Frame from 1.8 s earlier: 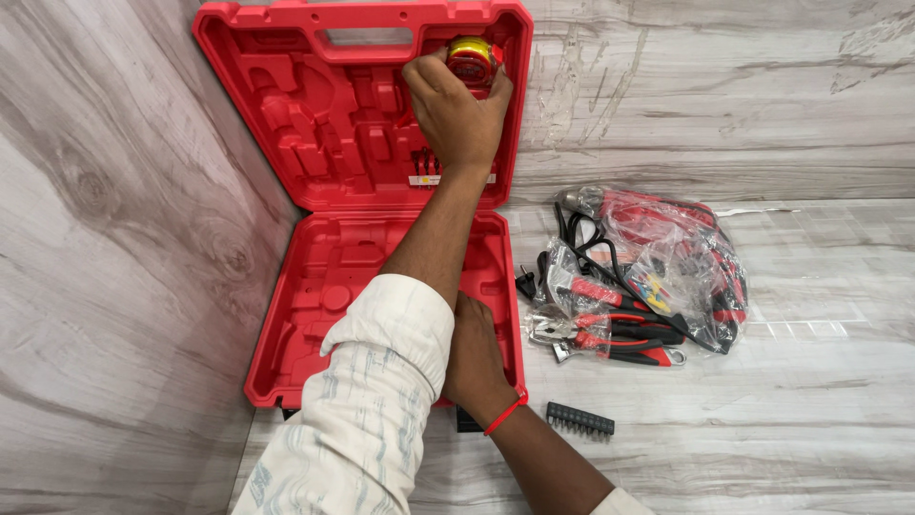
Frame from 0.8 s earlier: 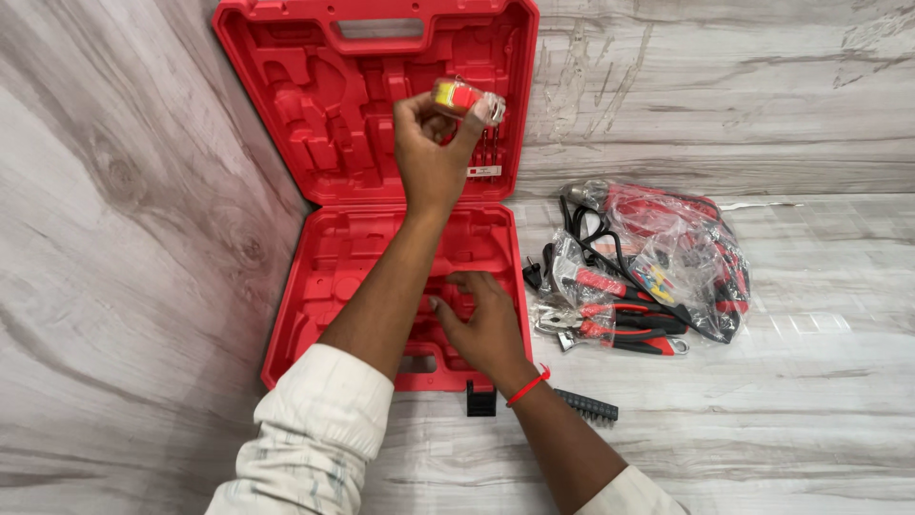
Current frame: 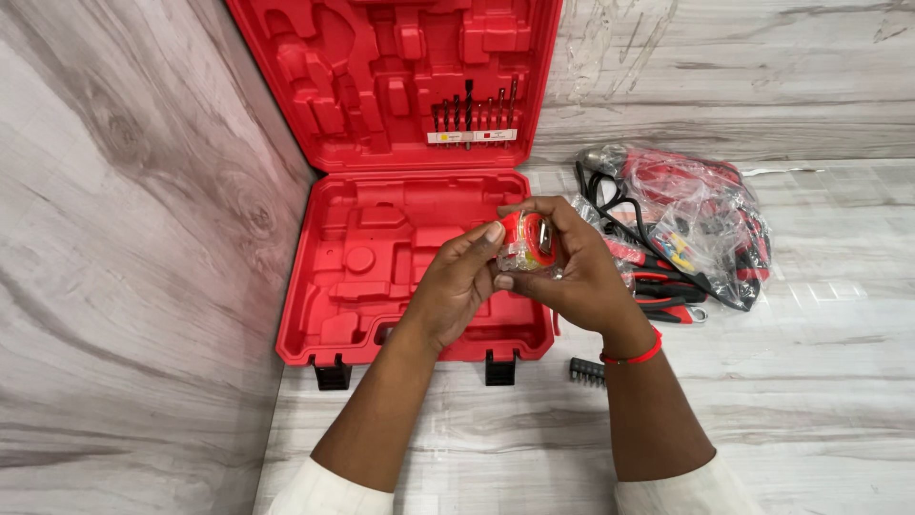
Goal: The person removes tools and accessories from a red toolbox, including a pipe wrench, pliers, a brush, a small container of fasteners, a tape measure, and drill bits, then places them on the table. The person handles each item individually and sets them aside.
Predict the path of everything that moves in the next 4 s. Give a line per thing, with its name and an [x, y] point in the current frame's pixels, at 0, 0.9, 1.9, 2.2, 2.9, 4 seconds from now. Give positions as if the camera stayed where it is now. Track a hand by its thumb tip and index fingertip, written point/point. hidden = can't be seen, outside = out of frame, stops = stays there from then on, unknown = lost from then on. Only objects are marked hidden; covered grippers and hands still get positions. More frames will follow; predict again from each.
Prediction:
red and yellow tape measure: [526, 242] [525, 238] [583, 230] stops
left hand: [491, 222]/[525, 216] [491, 251]/[502, 204] [364, 202]/[340, 180] [334, 198]/[299, 173] [344, 200]/[340, 194] [328, 185]/[334, 182]
right hand: [506, 275]/[517, 205] [512, 258]/[502, 210] [562, 240]/[568, 211] [566, 239]/[572, 214] [567, 236]/[575, 213] [548, 244]/[567, 217]

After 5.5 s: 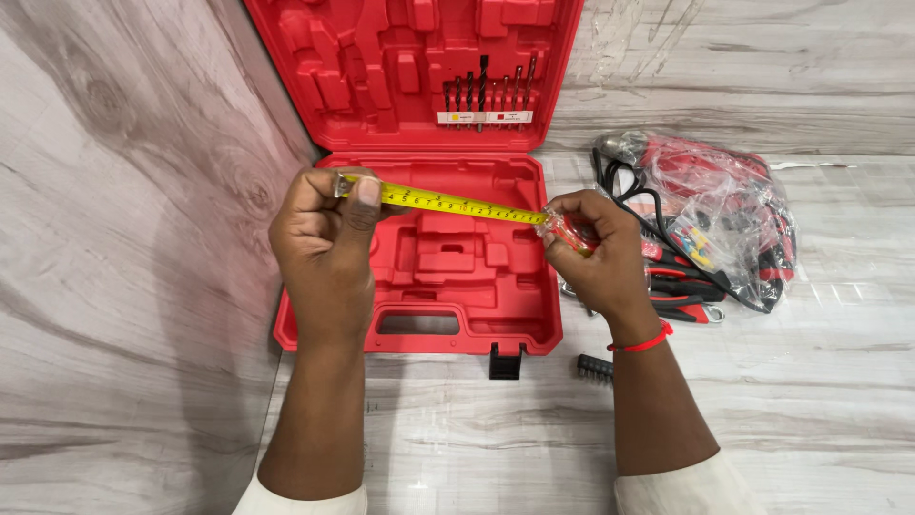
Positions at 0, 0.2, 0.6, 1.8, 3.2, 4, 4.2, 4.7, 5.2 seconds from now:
red and yellow tape measure: [568, 233] [565, 233] [544, 242] [717, 222] [701, 217] [640, 224] [583, 239] [702, 205] [797, 228]
left hand: [368, 181]/[366, 195] [387, 184]/[382, 195] [491, 224]/[490, 223] [225, 168]/[228, 169] [270, 158]/[290, 161] [464, 206]/[466, 208] [535, 238]/[534, 236] [543, 239]/[545, 243] [549, 239]/[551, 242]
right hand: [550, 235]/[552, 216] [552, 239]/[549, 219] [525, 253]/[527, 221] [692, 213]/[703, 192] [664, 212]/[671, 188] [602, 216]/[613, 202] [546, 236]/[558, 218] [744, 170]/[699, 172] [820, 222]/[798, 199]

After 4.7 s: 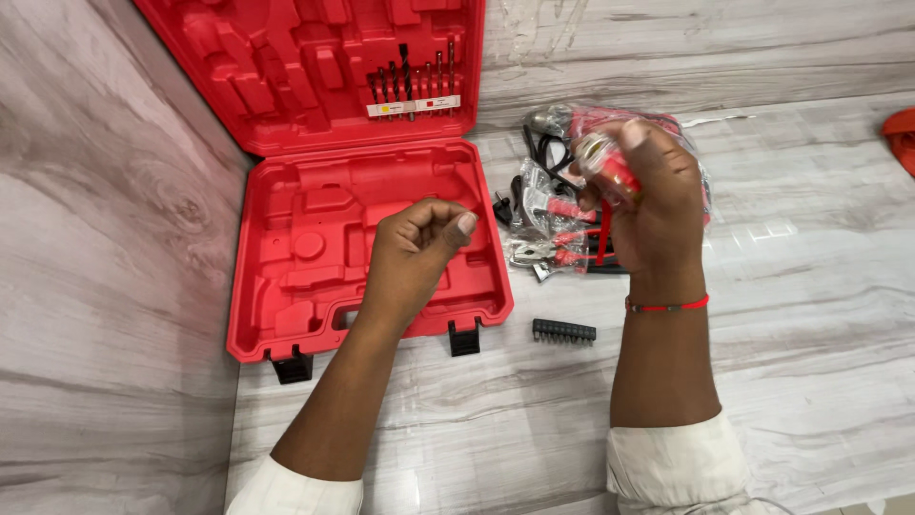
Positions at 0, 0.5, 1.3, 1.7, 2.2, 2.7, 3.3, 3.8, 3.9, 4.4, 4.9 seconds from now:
red and yellow tape measure: [608, 167] [696, 182] [605, 238] [601, 237] [600, 239] [645, 191] [599, 205] [605, 203] [600, 205] stops
left hand: [469, 218]/[474, 222] [476, 218]/[480, 221] [464, 214]/[467, 218] [457, 212]/[461, 216] [452, 212]/[456, 216] [447, 209]/[450, 211] [447, 208]/[450, 213] [444, 208]/[447, 210] [443, 207]/[447, 209] [427, 172]/[431, 177] [462, 121]/[460, 105]
right hand: [639, 130]/[603, 137] [719, 174]/[700, 155] [597, 267]/[605, 210] [604, 256]/[607, 215] [598, 268]/[599, 213] [630, 201]/[655, 177] [586, 227]/[608, 197] [579, 211]/[614, 167] [562, 211]/[594, 167] [432, 191]/[442, 167] [449, 185]/[454, 163]

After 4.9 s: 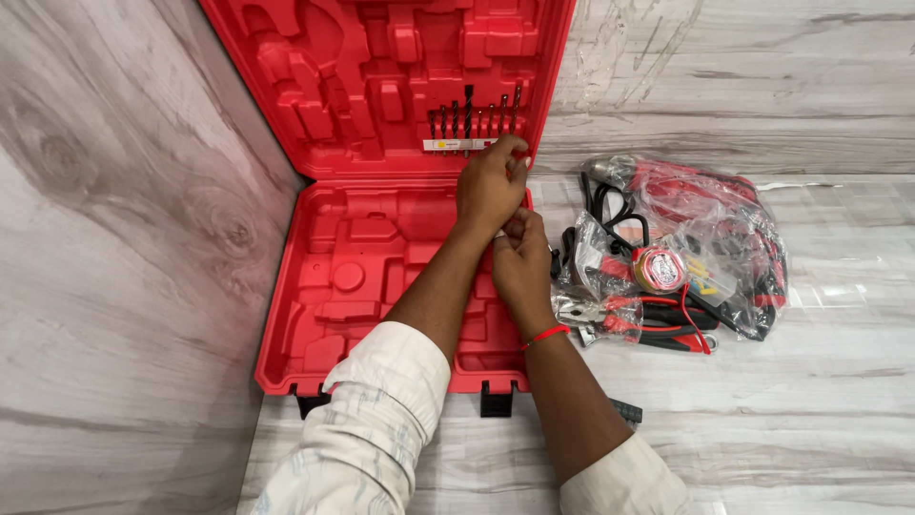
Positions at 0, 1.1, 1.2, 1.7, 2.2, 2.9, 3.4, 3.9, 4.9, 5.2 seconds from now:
left hand: [520, 164]/[520, 148] [500, 179]/[514, 139] [499, 179]/[513, 139] [498, 178]/[512, 139] [500, 179]/[512, 139] [499, 179]/[512, 144] [502, 172]/[505, 153] [519, 145]/[512, 152] [506, 157]/[496, 162] [517, 157]/[502, 156]

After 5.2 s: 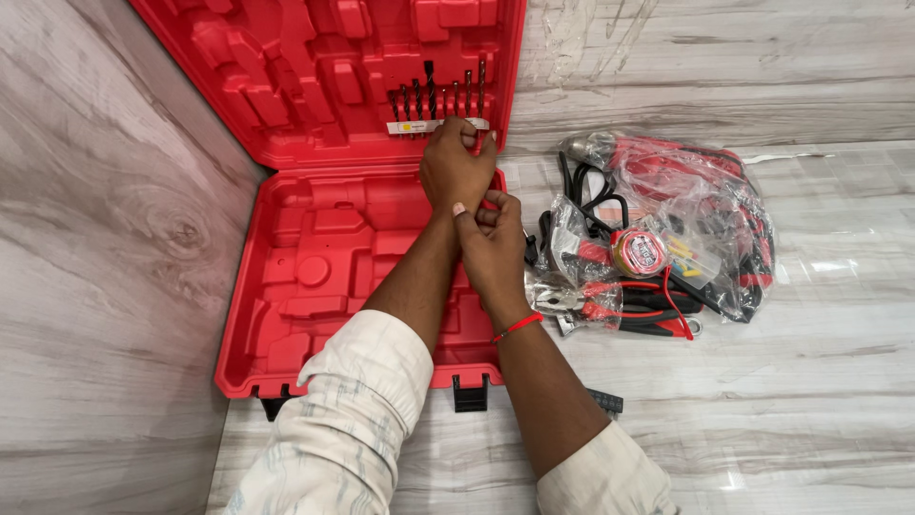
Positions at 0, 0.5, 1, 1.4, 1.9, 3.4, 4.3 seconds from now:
white label strip: [436, 126] [437, 126] [432, 126] [430, 126] [433, 124] [348, 161] [321, 173]
left hand: [487, 137]/[471, 136] [493, 134]/[482, 129] [477, 127]/[467, 125] [463, 134]/[451, 110] [442, 147]/[429, 97] [305, 194]/[310, 171] [303, 195]/[297, 170]
right hand: [458, 206]/[480, 193] [458, 208]/[484, 193] [459, 206]/[485, 191] [456, 204]/[494, 187] [461, 205]/[516, 171] [442, 146]/[494, 55] [439, 156]/[486, 108]

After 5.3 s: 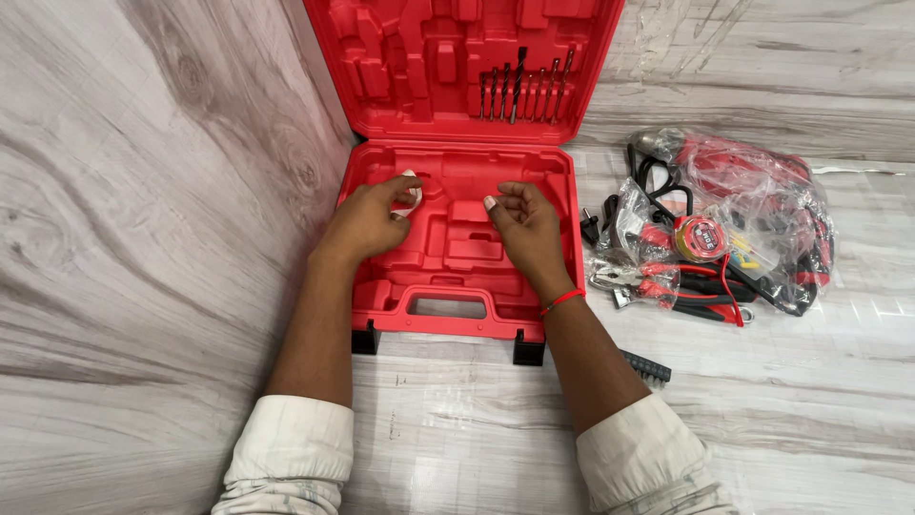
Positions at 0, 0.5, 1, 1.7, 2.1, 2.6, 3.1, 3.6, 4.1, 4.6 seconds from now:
white label strip: [413, 196] [418, 200] [424, 203] [433, 189] stops
left hand: [400, 218]/[417, 179] [407, 223]/[420, 171] [414, 228]/[416, 171] [491, 116]/[490, 103] [573, 88]/[568, 72] [574, 75]/[571, 49] [569, 78]/[572, 51] [567, 89]/[557, 80] [569, 82]/[563, 89] [571, 86]/[564, 91]
right hand: [490, 202]/[499, 188] [487, 204]/[495, 190] [487, 205]/[495, 191] [573, 157]/[573, 149] [541, 186]/[540, 179] [555, 187]/[545, 181] [555, 191]/[544, 184] [555, 192]/[545, 188] [554, 184]/[547, 182] [549, 185]/[546, 179]

